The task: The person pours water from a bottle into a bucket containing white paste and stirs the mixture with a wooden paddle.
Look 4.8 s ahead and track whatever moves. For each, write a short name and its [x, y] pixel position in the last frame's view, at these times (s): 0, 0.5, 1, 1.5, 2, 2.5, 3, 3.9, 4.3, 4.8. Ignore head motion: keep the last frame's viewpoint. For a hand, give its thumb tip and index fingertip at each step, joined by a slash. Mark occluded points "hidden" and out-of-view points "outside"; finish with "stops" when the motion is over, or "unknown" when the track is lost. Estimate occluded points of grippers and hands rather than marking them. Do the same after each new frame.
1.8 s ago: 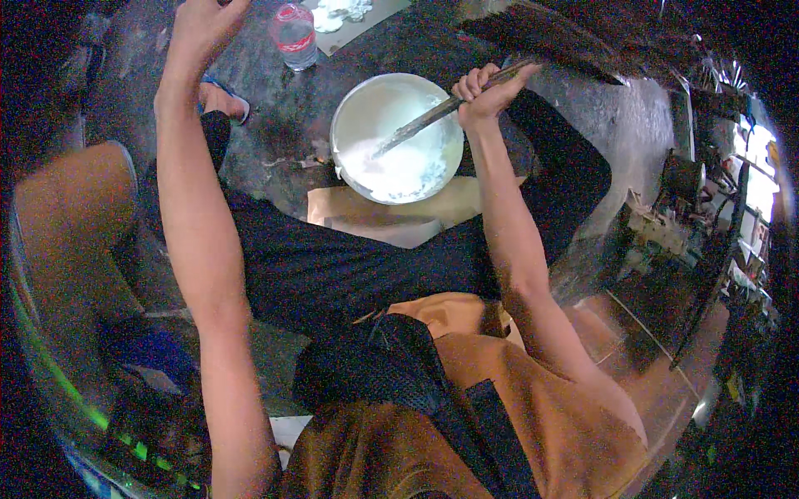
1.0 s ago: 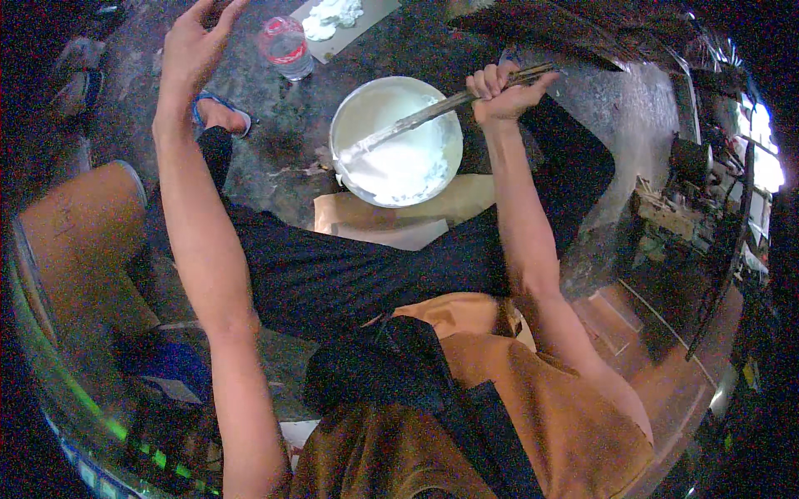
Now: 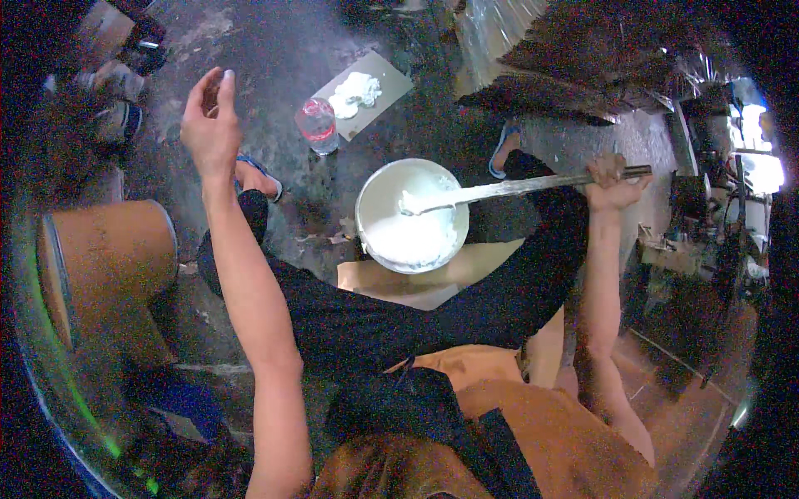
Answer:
long wooden stirring paddle: [518, 187] [466, 61] [367, 56] [370, 33] [360, 39] [390, 7] [415, 41] [467, 164] [452, 176] [470, 146]
left hand: [234, 72]/[225, 68] [189, 71]/[177, 71] [196, 58]/[185, 56] [224, 44]/[213, 43] [219, 45]/[210, 46] [232, 37]/[222, 40] [220, 53]/[210, 49] [254, 55]/[241, 53] [248, 46]/[240, 44] [247, 49]/[239, 48]
right hand: [657, 172]/[621, 169] [624, 41]/[572, 33] [397, 6]/[376, 22] outside outside outside outside/[456, 4] [569, 138]/[516, 143] [518, 107]/[484, 138] [576, 90]/[523, 107]

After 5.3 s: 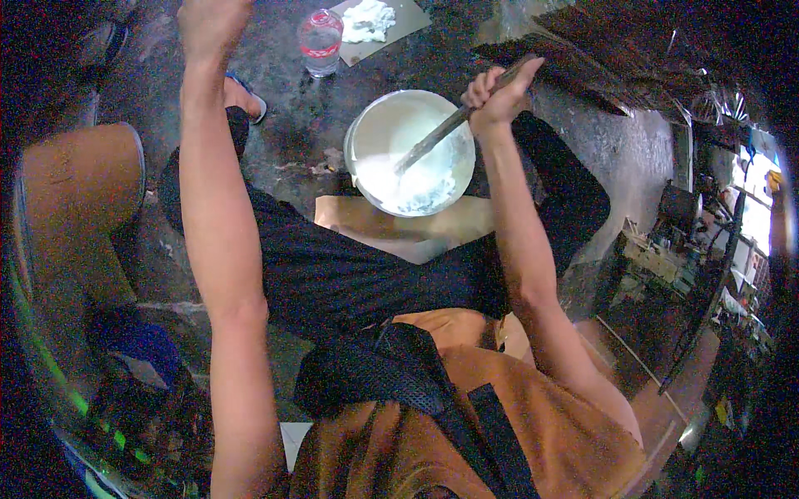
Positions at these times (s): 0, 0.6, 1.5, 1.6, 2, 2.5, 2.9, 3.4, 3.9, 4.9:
long wooden stirring paddle: [457, 119] [446, 112] [456, 125] [466, 124] [493, 93] [486, 96] [474, 113] [463, 118] [466, 118] [512, 139]
right hand: [544, 62]/[496, 84] [527, 83]/[477, 91] [524, 74]/[486, 89] [548, 71]/[503, 88] [608, 63]/[544, 68] [582, 90]/[513, 84] [572, 94]/[515, 94] [562, 88]/[505, 97] [553, 73]/[503, 92] [611, 89]/[569, 81]

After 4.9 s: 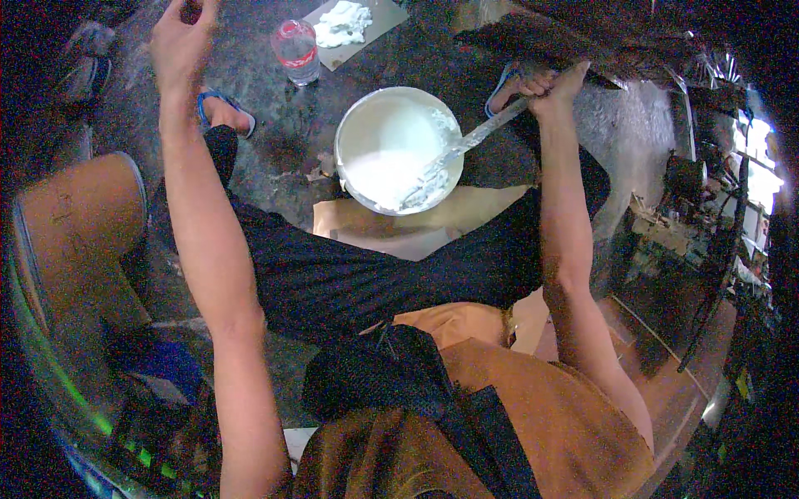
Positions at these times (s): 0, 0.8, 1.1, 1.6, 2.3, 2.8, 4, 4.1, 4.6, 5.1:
long wooden stirring paddle: [496, 122] [500, 18] outside outside [531, 62] [457, 95] [475, 56] [456, 54] [468, 91] [456, 70]
right hand: [590, 57]/[545, 55] [664, 15]/outside outside unknown

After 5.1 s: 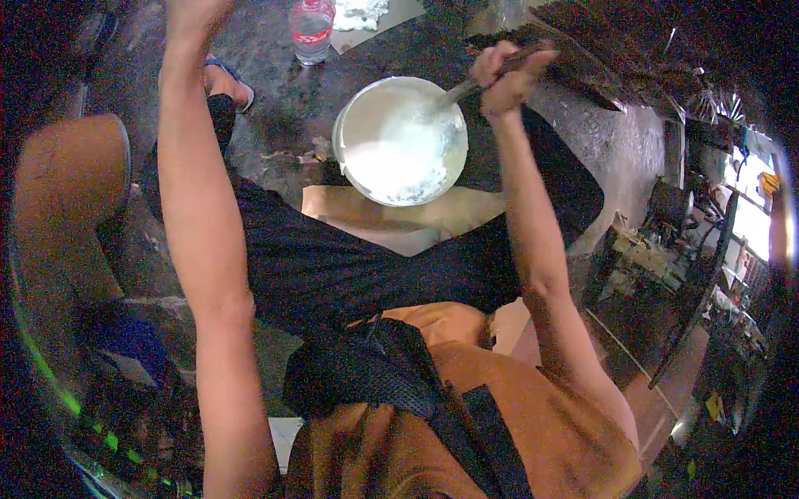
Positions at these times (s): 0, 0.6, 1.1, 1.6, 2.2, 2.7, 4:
long wooden stirring paddle: [469, 87] [463, 124] [484, 103] [470, 126] [452, 124] [481, 109] [466, 118]
right hand: [557, 52]/[500, 63] [550, 87]/[502, 99] [588, 101]/[526, 94] [571, 103]/[521, 106] [538, 96]/[489, 101] [611, 77]/[558, 75] [578, 100]/[526, 98]

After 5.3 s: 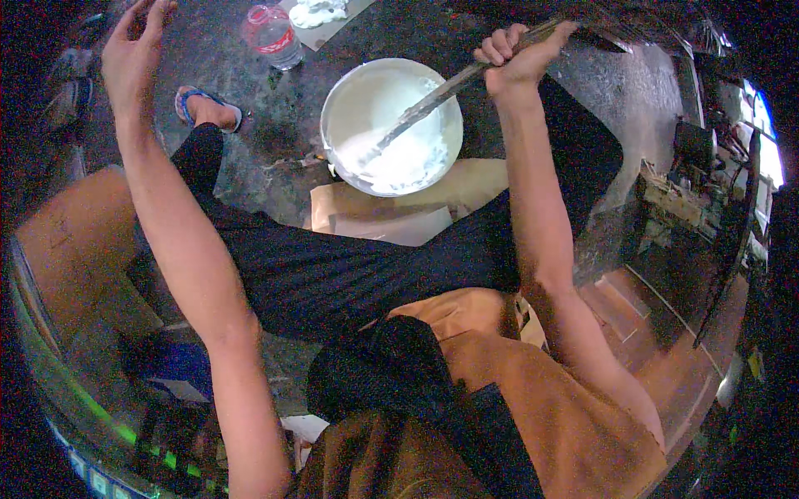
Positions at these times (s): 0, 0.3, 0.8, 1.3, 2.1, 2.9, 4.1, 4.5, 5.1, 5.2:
long wooden stirring paddle: [459, 80] [471, 84] [479, 114] [503, 87] outside [544, 22] [453, 61] [423, 90] [434, 65] [423, 77]
left hand: outside outside outside [155, 3]/[147, 3] [112, 45]/[109, 45] [157, 16]/[149, 19] outside/[152, 1] [150, 1]/[150, 2] [152, 8]/[149, 9] [155, 2]/[152, 3]
right hand: [579, 28]/[519, 43] [596, 37]/[540, 47] [600, 73]/[558, 65] [645, 62]/[610, 43] unknown

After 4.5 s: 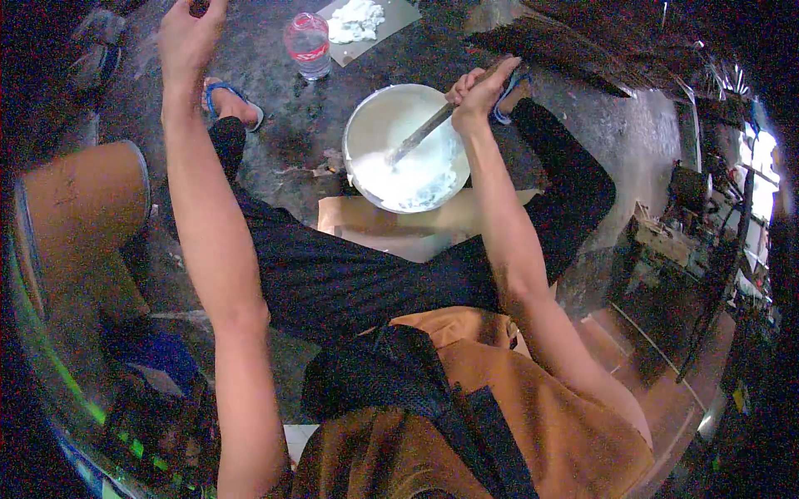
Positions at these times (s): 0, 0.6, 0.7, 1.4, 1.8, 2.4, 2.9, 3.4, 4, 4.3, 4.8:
long wooden stirring paddle: [446, 112] [460, 90] [448, 101] [470, 100] [477, 79] [482, 99] [453, 117] [481, 101] [471, 107] [481, 95] [469, 119]
right hand: [519, 59]/[476, 79] [553, 66]/[497, 70] [530, 75]/[477, 79] [579, 53]/[528, 66] [585, 64]/[519, 62] [589, 38]/[532, 61] [529, 72]/[483, 89] [591, 45]/[533, 65] [562, 54]/[512, 76] [597, 44]/[537, 59] [559, 78]/[513, 90]

